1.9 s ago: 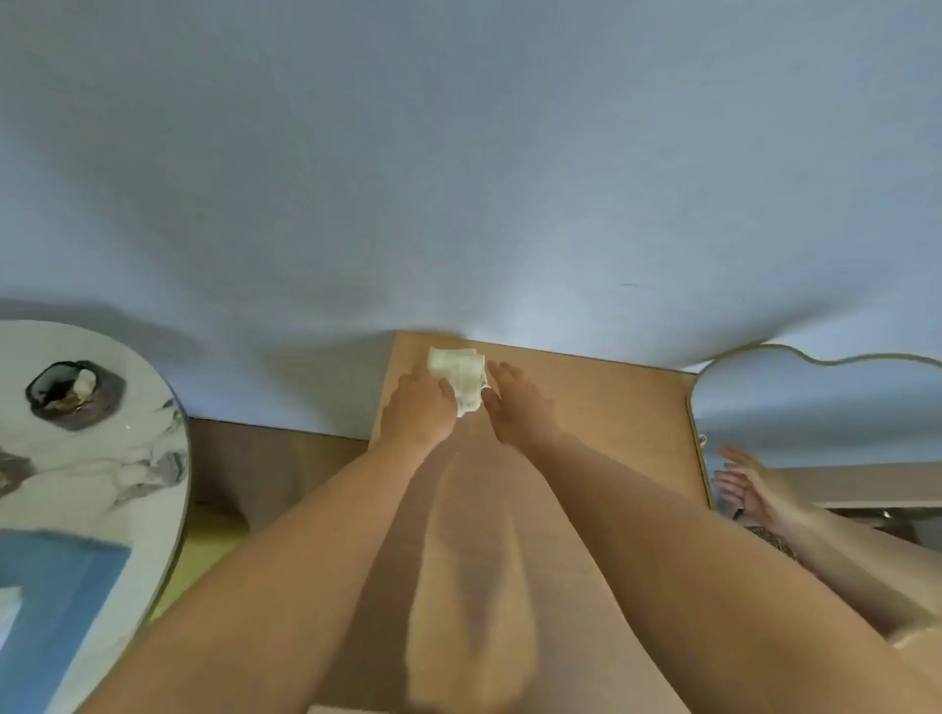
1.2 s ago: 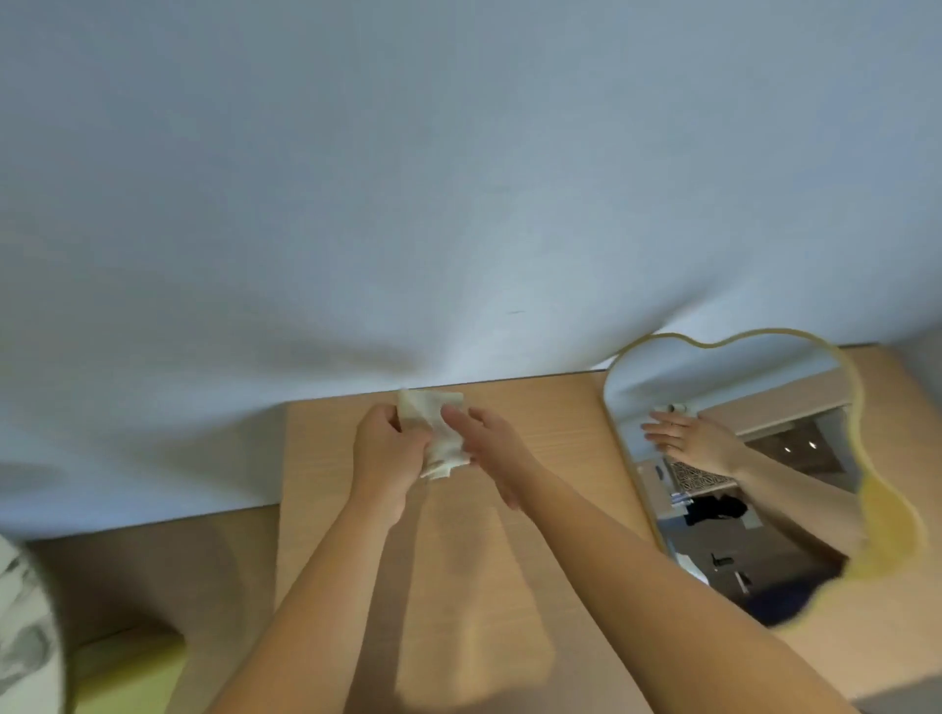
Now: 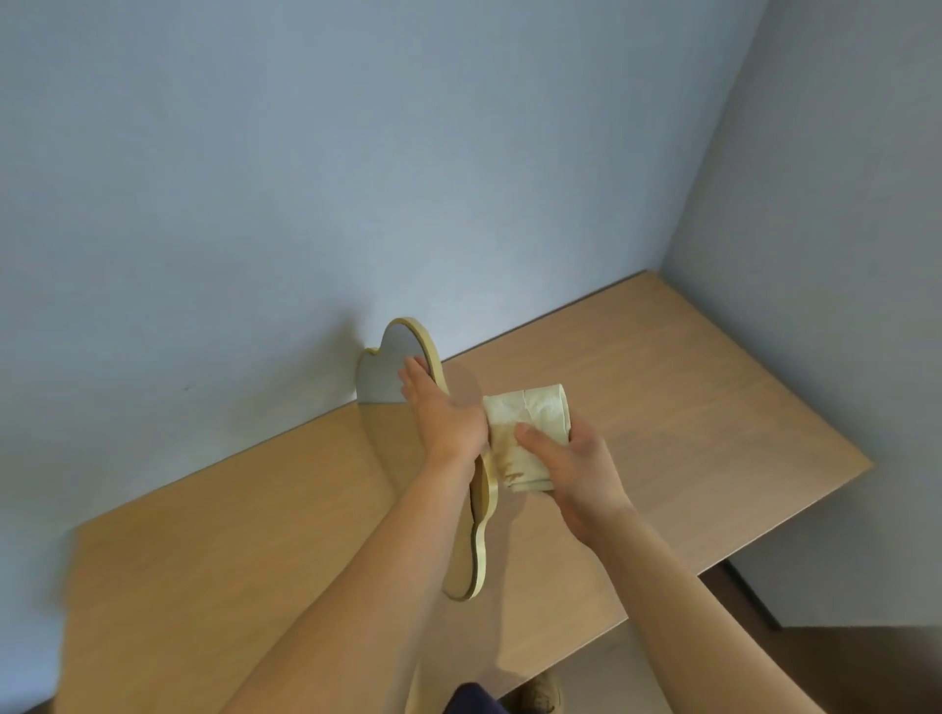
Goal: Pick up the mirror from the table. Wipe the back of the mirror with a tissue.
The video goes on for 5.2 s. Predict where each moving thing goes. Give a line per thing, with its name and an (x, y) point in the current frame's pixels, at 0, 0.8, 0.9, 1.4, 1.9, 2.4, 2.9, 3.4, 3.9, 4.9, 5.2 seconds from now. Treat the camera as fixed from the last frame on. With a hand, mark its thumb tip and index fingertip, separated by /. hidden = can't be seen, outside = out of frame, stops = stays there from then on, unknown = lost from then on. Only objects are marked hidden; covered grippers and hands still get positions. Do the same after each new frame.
folded white tissue: (527, 436) (263, 572) (248, 588) (434, 555) (357, 570) (251, 585) (357, 513) (203, 504) (263, 444) (292, 466) (371, 443)
cloud-shaped wooden-backed mirror: (431, 456) (312, 514) (307, 523) (307, 537) (305, 539) (309, 537) (313, 550) (303, 558) (307, 559) (307, 556) (313, 555)
left hand: (465, 415)/(406, 361) (240, 536)/(226, 503) (229, 553)/(218, 516) (224, 588)/(211, 545) (220, 590)/(209, 549) (217, 580)/(214, 546) (193, 572)/(216, 546) (124, 586)/(212, 546) (144, 580)/(209, 545) (207, 600)/(211, 549) (214, 601)/(213, 549)
right hand: (521, 428)/(518, 419) (237, 579)/(274, 557) (229, 591)/(267, 583) (427, 554)/(449, 565) (350, 569)/(377, 575) (241, 598)/(277, 596) (344, 514)/(373, 518) (196, 505)/(230, 502) (256, 440)/(285, 440) (285, 457)/(313, 463) (367, 431)/(393, 441)

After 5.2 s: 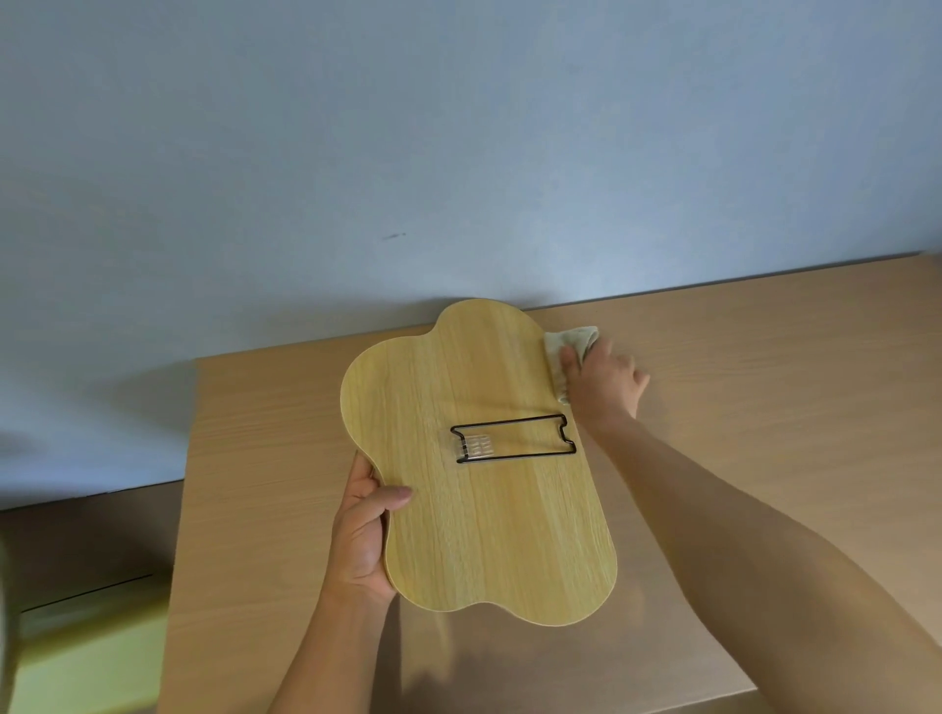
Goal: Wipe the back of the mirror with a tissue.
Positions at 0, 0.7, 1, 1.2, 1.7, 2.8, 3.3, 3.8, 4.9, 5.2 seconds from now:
folded white tissue: (570, 358) (587, 360) (438, 344) (468, 350) (498, 402) (520, 416) (524, 398) (570, 422) (642, 405) (673, 408)
cloud-shaped wooden-backed mirror: (478, 461) (476, 453) (471, 456) (469, 460) (467, 454) (463, 443) (470, 446) (477, 445) (503, 440) (548, 434)
left hand: (417, 497)/(406, 431) (413, 490)/(405, 427) (411, 493)/(399, 430) (411, 497)/(400, 434) (411, 494)/(399, 430) (413, 490)/(401, 422) (418, 494)/(407, 427) (432, 491)/(412, 412) (497, 466)/(493, 372) (579, 440)/(571, 325)
right hand: (574, 342)/(594, 362) (591, 346)/(606, 366) (443, 335)/(465, 350) (475, 339)/(495, 351) (503, 389)/(518, 408) (532, 400)/(542, 420) (538, 383)/(547, 402) (578, 405)/(590, 425) (649, 386)/(658, 401) (698, 406)/(675, 366)

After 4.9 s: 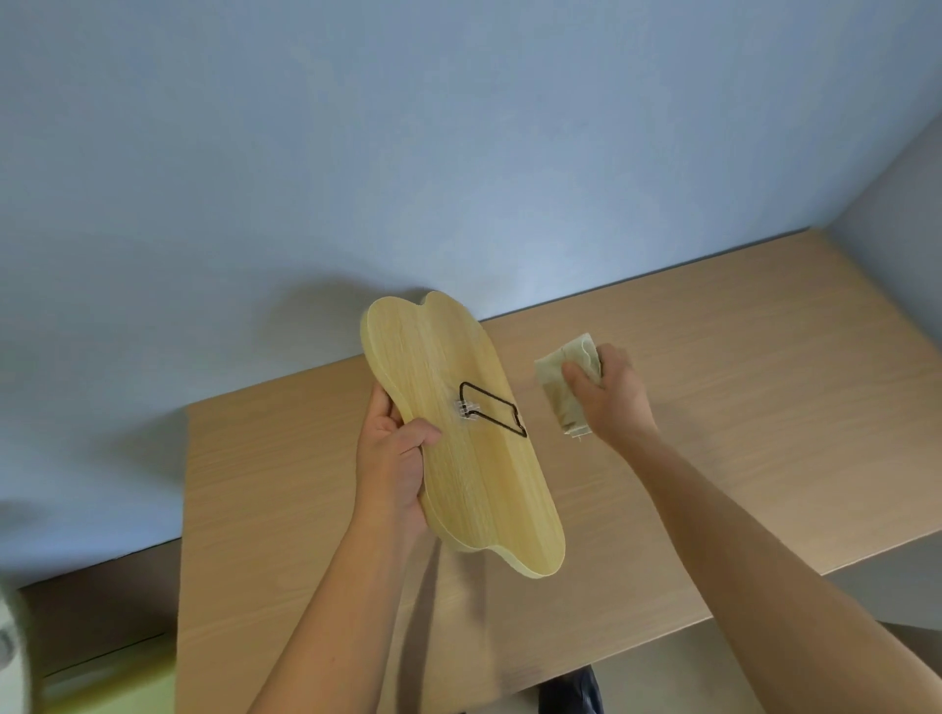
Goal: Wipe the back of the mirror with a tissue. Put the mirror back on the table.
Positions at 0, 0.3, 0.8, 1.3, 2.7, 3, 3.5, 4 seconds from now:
folded white tissue: (570, 381) (592, 379) (606, 411) (652, 403) (755, 274) (615, 266) (274, 355) (249, 426)
cloud-shaped wooden-backed mirror: (461, 430) (495, 418) (548, 402) (586, 403) (601, 381) stops
left hand: (442, 442)/(428, 366) (502, 409)/(481, 319) (599, 367)/(554, 274) (656, 362)/(614, 280) (735, 257)/(753, 265) (596, 257)/(612, 269) (253, 355)/(271, 365) (232, 426)/(243, 439)
right hand: (572, 364)/(583, 375) (609, 373)/(589, 344) (567, 405)/(543, 358) (619, 385)/(604, 365) (762, 249)/(731, 251) (619, 241)/(620, 231) (265, 337)/(277, 327) (245, 414)/(259, 400)

